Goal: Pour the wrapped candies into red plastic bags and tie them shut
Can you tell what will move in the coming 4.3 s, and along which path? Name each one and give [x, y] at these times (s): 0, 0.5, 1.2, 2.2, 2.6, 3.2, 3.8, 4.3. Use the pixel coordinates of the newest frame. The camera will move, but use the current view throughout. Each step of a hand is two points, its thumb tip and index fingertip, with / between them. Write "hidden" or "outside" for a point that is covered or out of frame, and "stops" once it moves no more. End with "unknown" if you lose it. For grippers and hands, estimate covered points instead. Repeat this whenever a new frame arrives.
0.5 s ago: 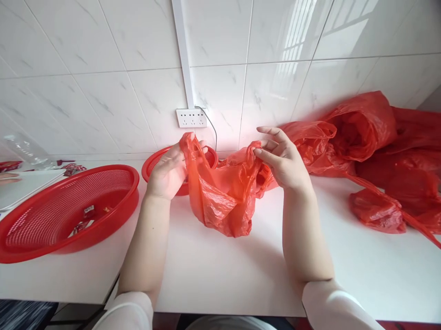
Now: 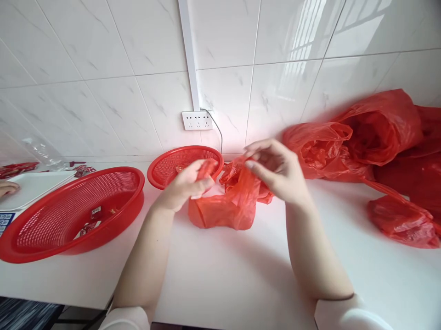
red plastic bag: [225, 202] [220, 220] [214, 213] [220, 213] [226, 195] [223, 186] [230, 218] [320, 235]
left hand: [215, 182]/[218, 166] [217, 173]/[218, 185] [211, 165]/[227, 167] [222, 173]/[231, 181] [198, 155]/[209, 173] [174, 152]/[178, 172] [200, 184]/[203, 181] [204, 190]/[207, 186]
right hand: [250, 165]/[249, 153] [234, 184]/[222, 173] [244, 180]/[238, 169] [228, 173]/[226, 172] [238, 155]/[233, 157] [278, 148]/[280, 140] [217, 206]/[227, 191] [317, 214]/[319, 216]

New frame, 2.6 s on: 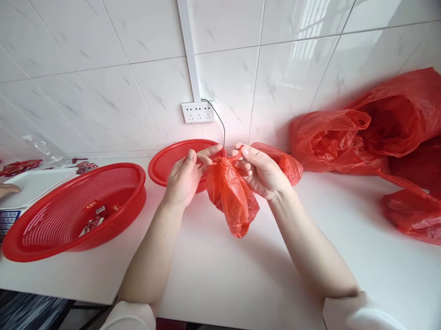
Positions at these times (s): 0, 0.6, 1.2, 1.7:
red plastic bag: [232, 195] [227, 185] [234, 216] [333, 234]
left hand: [198, 149]/[211, 169] [171, 146]/[177, 169] [201, 180]/[204, 177] [206, 187]/[209, 182]
right hand: [243, 149]/[238, 151] [289, 139]/[292, 131] [220, 202]/[230, 187] [328, 210]/[330, 213]

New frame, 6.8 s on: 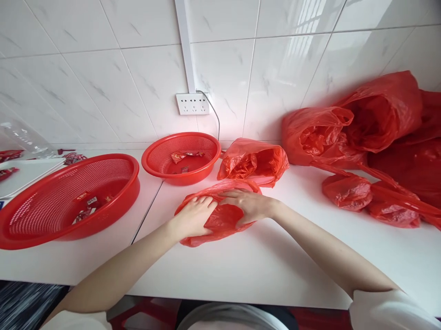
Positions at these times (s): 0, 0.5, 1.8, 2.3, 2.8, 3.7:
red plastic bag: [219, 214] [218, 216] [219, 204] stops
left hand: [211, 228]/[219, 207] [209, 203]/[214, 197] [186, 185]/[193, 180] stops
right hand: [237, 222]/[220, 205] [236, 219]/[226, 196] [295, 206]/[287, 146] [304, 193]/[281, 116] [306, 201]/[279, 118] [305, 200]/[269, 123]

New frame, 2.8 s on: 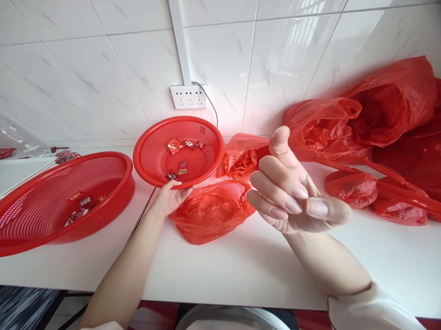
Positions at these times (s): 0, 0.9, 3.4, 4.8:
red plastic colander: [178, 152] [178, 153] [181, 146] [193, 147]
left hand: [182, 184]/[190, 179] [183, 184]/[191, 178] [185, 185]/[197, 180] [191, 190]/[202, 188]
right hand: [318, 215]/[284, 110] [318, 214]/[272, 116] [237, 179]/[179, 223] [211, 176]/[205, 176]

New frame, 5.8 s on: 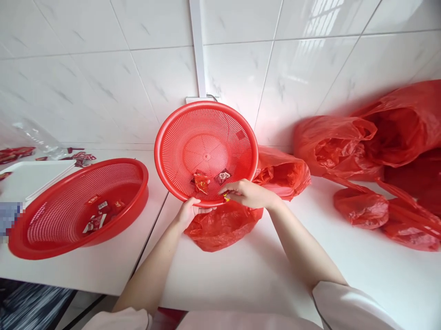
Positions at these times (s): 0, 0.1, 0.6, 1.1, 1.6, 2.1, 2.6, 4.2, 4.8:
red plastic colander: [206, 154] [209, 156] [215, 156] [204, 154] [210, 154] [210, 155] [209, 155] [196, 148] [202, 149]
large red snack packet: [201, 182] [201, 182] [201, 182] [225, 170] [229, 170] [227, 180] [227, 166] [223, 208] hidden
yellow wrapped candy: [226, 197] [225, 203] [214, 213] stops
right hand: [230, 195]/[219, 197] [229, 198]/[217, 199] [212, 187]/[214, 188] [228, 160]/[219, 163] [236, 156]/[222, 158] [222, 166]/[220, 160] [225, 167]/[226, 162] [227, 196]/[216, 195] [217, 195]/[209, 192]

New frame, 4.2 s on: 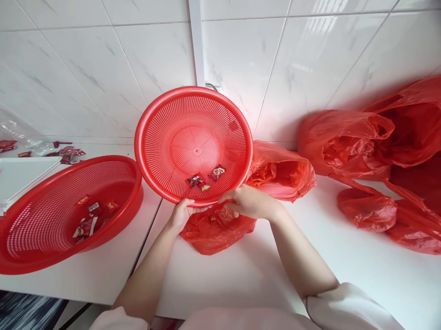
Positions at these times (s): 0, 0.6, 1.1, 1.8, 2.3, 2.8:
red plastic colander: [194, 147] [200, 147] [204, 147] [199, 146] [208, 146] [197, 148]
small gold and pink candy: [205, 187] [214, 197] [219, 234] stops
dark wrapped candy: [195, 181] [195, 181] [202, 185] [214, 192] [227, 228] [227, 228]
red and white wrapped candy: [218, 171] [218, 171] [218, 171] [218, 171] [225, 176] [215, 196]
right hand: [229, 202]/[217, 201] [218, 200]/[209, 196] [212, 192]/[204, 189] [218, 197]/[218, 203] [217, 188]/[219, 175] [217, 194]/[219, 201]

